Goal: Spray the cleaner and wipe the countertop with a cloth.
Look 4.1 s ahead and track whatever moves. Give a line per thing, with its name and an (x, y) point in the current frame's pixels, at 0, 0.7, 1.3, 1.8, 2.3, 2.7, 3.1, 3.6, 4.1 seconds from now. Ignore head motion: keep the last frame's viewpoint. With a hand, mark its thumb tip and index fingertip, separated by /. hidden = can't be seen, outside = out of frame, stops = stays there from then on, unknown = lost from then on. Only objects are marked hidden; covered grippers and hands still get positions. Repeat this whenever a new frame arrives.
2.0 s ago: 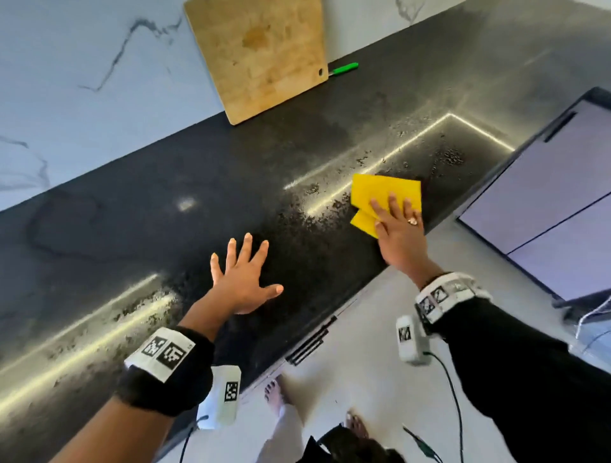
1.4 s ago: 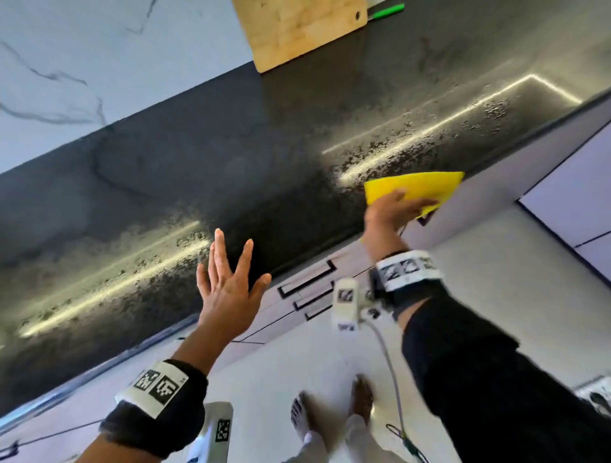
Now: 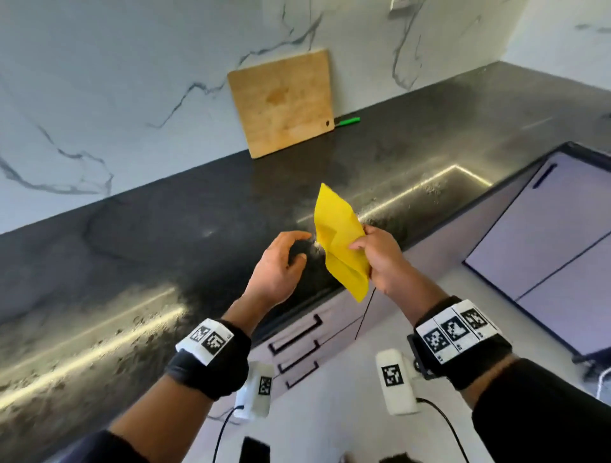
yellow cleaning cloth: (341, 241) (370, 145) (357, 141) (350, 117) (325, 125) (269, 196) (121, 292) (81, 328) (70, 331)
wooden cutting board: (284, 102) (284, 102) (284, 102) (284, 102) (275, 104) (205, 184) outside outside outside
green-handled knife: (344, 122) (344, 122) (340, 124) (342, 90) (319, 92) (245, 158) (76, 257) (35, 291) outside
left hand: (298, 259)/(306, 240) (311, 141)/(311, 140) (321, 135)/(319, 135) (279, 125)/(272, 127) (247, 133)/(239, 138) (153, 233)/(130, 240) outside outside outside
right hand: (347, 251)/(339, 236) (356, 124)/(365, 125) (342, 127)/(345, 123) (343, 95)/(341, 102) (316, 101)/(316, 107) (238, 169)/(251, 176) (73, 269)/(91, 275) (29, 301)/(51, 306) (6, 329)/(35, 311)

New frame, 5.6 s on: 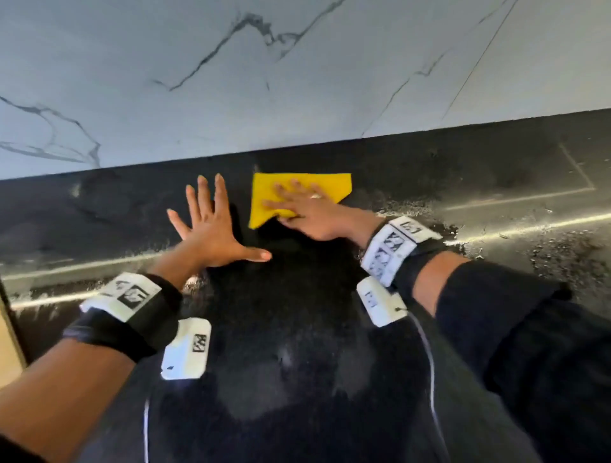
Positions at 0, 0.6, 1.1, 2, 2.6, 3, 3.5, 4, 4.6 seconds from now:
yellow cleaning cloth: (298, 194) (132, 237) (434, 218) (398, 316) outside outside (463, 343) (494, 227) (461, 153)
left hand: (277, 258)/(220, 176) (102, 272)/(62, 255) (230, 263)/(208, 231) (289, 306)/(289, 280) (302, 401)/(314, 364) (340, 416)/(356, 369) (424, 275)/(414, 204) (428, 271)/(405, 193) (424, 273)/(398, 187)
right hand: (280, 216)/(266, 195) (105, 275)/(98, 250) (388, 209)/(405, 195) (357, 325)/(368, 288) outside outside (425, 362)/(427, 320) (458, 230)/(466, 203) (436, 148)/(448, 134)

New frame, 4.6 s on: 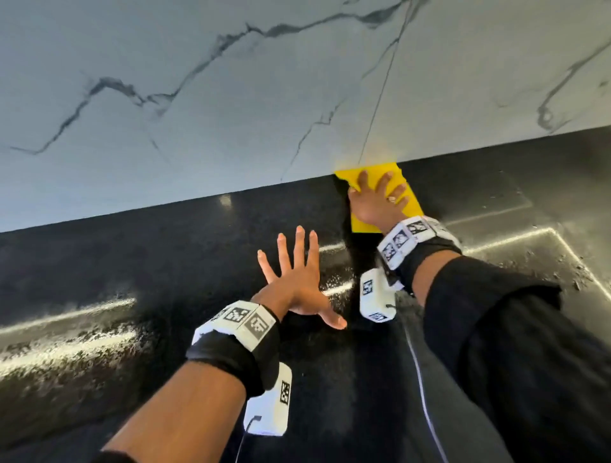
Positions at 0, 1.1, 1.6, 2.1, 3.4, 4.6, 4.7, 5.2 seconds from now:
yellow cleaning cloth: (379, 195) (479, 230) (473, 201) (472, 176) (508, 267) outside outside outside
left hand: (342, 331)/(314, 236) (370, 311)/(346, 223) (406, 292)/(363, 205) (408, 292)/(359, 205) (399, 294)/(377, 245) outside outside outside/(571, 457)
right hand: (354, 192)/(366, 176) (446, 240)/(441, 213) (443, 207)/(441, 184) (448, 184)/(445, 164) (475, 267)/(476, 240) outside outside outside

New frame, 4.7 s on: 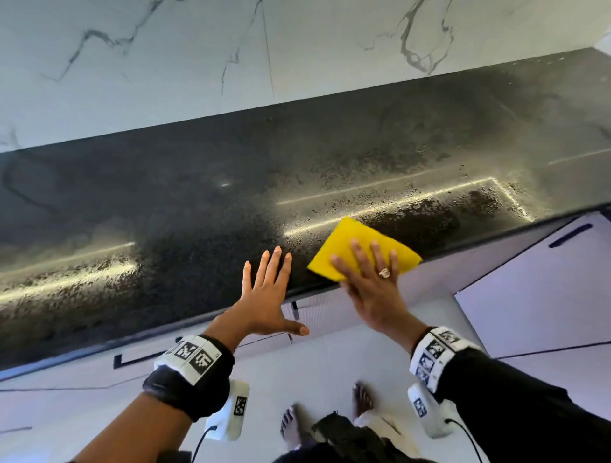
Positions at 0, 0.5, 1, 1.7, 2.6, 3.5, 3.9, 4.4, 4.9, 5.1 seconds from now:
yellow cleaning cloth: (364, 253) (420, 252) (472, 201) (444, 135) (435, 89) (454, 87) (478, 132) (423, 106) (494, 165) (546, 183)
left hand: (314, 330)/(288, 253) (396, 270)/(363, 228) (425, 205)/(398, 175) (404, 145)/(374, 103) (431, 115)/(396, 91) (430, 122)/(397, 89) (424, 124)/(406, 100) (419, 129)/(397, 116) (468, 145)/(458, 131) (497, 152)/(483, 132)
right hand: (343, 281)/(336, 257) (423, 277)/(399, 266) (442, 212)/(437, 192) (422, 143)/(421, 129) (422, 94)/(419, 84) (439, 96)/(441, 84) (480, 147)/(461, 133) (414, 117)/(405, 102) (486, 182)/(474, 157) (534, 202)/(524, 175)

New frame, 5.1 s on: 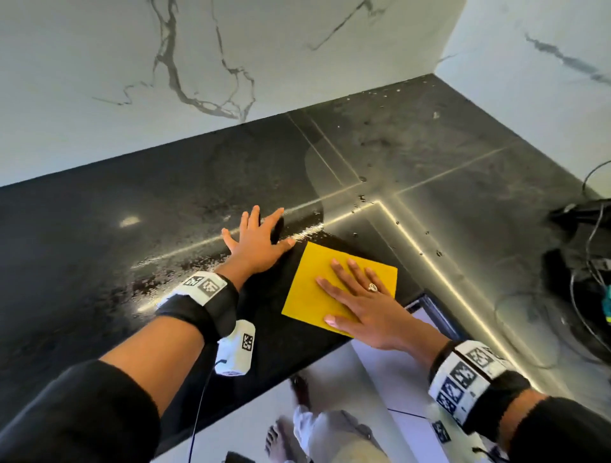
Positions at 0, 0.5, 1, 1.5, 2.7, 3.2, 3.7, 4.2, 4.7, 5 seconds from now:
yellow cleaning cloth: (340, 288) (307, 183) (277, 137) (342, 219) (354, 301) (195, 392) outside outside hidden hidden
left hand: (293, 240)/(281, 210) (294, 236)/(280, 208) (298, 234)/(281, 205) (310, 251)/(292, 224) (275, 379)/(234, 360) outside outside unknown
right hand: (325, 318)/(316, 277) (296, 197)/(287, 172) (263, 149)/(259, 130) (326, 242)/(321, 212) (346, 342)/(320, 307) (202, 433)/(149, 409) outside outside unknown

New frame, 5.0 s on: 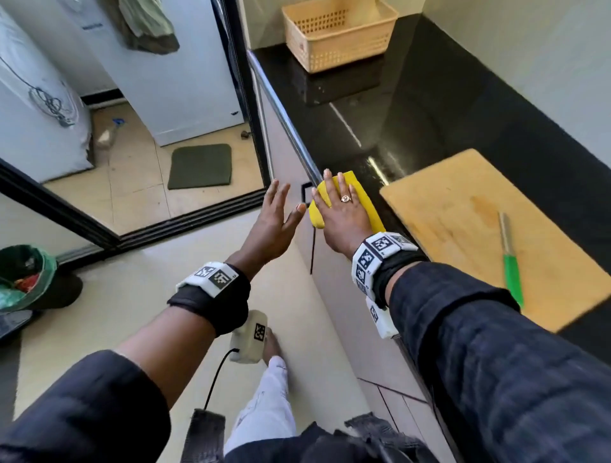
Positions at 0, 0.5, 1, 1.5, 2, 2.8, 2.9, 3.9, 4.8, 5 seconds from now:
yellow cleaning cloth: (346, 202) (280, 91) (264, 51) outside outside outside outside outside outside hidden
left hand: (306, 211)/(290, 188) (249, 101)/(243, 90) (241, 44)/(240, 44) outside/(324, 11) outside outside outside (314, 3)/outside (424, 124)/(415, 121) (451, 198)/(444, 194)
right hand: (326, 223)/(317, 188) (278, 119)/(265, 88) (253, 72)/(249, 52) outside (419, 2)/(418, 16) (442, 42)/(451, 32) (427, 32)/(438, 15) (339, 24)/(331, 13) (432, 161)/(440, 154) (478, 266)/(489, 263)

